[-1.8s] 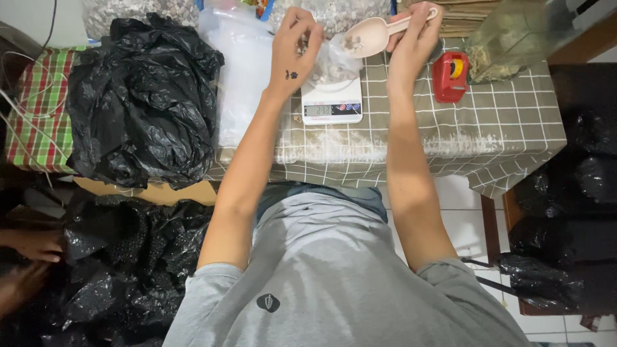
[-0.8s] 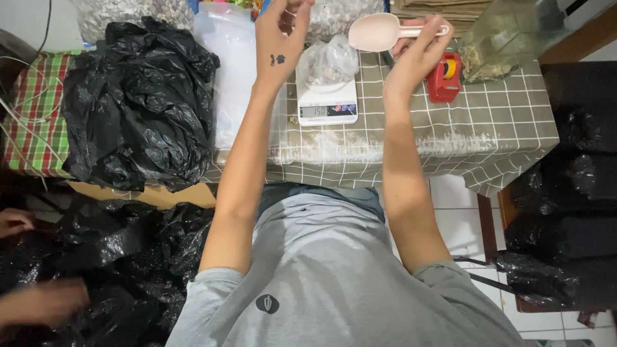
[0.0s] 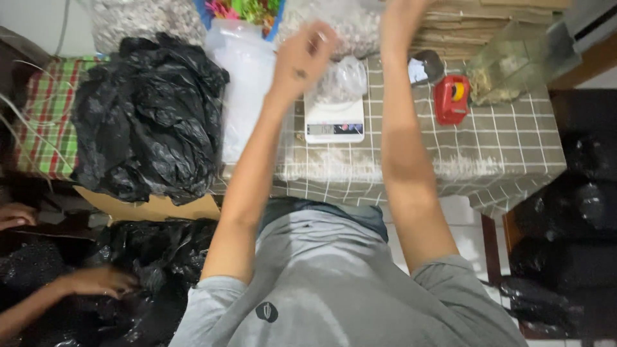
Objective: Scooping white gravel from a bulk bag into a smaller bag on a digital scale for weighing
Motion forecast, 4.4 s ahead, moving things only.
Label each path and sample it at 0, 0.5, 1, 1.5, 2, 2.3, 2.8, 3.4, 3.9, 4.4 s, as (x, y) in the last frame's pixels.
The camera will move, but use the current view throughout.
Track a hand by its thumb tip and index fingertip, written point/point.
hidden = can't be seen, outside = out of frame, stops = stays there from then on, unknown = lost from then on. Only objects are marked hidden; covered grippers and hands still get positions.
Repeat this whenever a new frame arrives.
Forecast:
pale pink plastic scoop: (410, 34) (416, 18) (407, 25) (404, 31) (419, 23) (407, 51) (376, 53) (377, 52) (378, 57) (371, 63)
small clear bag of gravel: (340, 80) (344, 47) (349, 72) (348, 76) (348, 76) (351, 76) (343, 75) (351, 78) (343, 78) (342, 81)
left hand: (341, 40)/(335, 45) (328, 43)/(343, 31) (339, 77)/(355, 62) (322, 45)/(325, 30) (322, 37)/(332, 45) (353, 50)/(343, 60) (351, 28)/(349, 45) (348, 63)/(348, 49) (332, 74)/(336, 62) (327, 81)/(340, 64)
right hand: outside (450, 16)/(447, 8) (446, 19)/(451, 6) (453, 22)/(448, 14) (466, 24)/(470, 10) (467, 43)/(448, 42) (413, 39)/(403, 43) (399, 23)/(394, 36) (412, 28)/(400, 32) (414, 39)/(398, 39)

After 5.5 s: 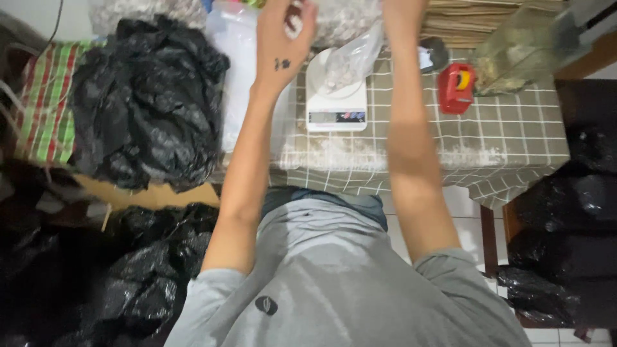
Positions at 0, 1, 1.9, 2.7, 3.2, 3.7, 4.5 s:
pale pink plastic scoop: hidden (383, 40) (386, 49) (400, 45) (419, 31) hidden hidden
small clear bag of gravel: (351, 60) (356, 64) (347, 64) (347, 65) (342, 63) (342, 63) (338, 57)
left hand: (309, 4)/(312, 2) (360, 43)/(342, 63) (324, 67)/(332, 61) (333, 62)/(343, 53) unknown

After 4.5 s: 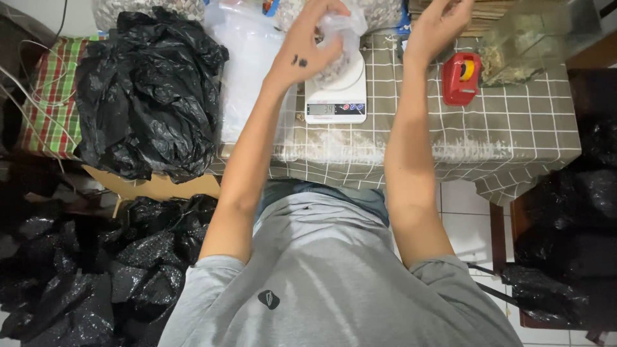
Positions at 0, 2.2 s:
left hand: (333, 35)/(345, 10) outside

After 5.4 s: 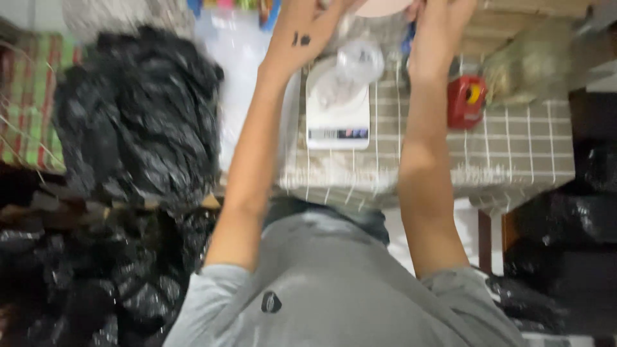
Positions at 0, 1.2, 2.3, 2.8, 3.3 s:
pale pink plastic scoop: (386, 6) outside outside outside (419, 34)
right hand: outside outside outside outside (482, 11)/(488, 3)

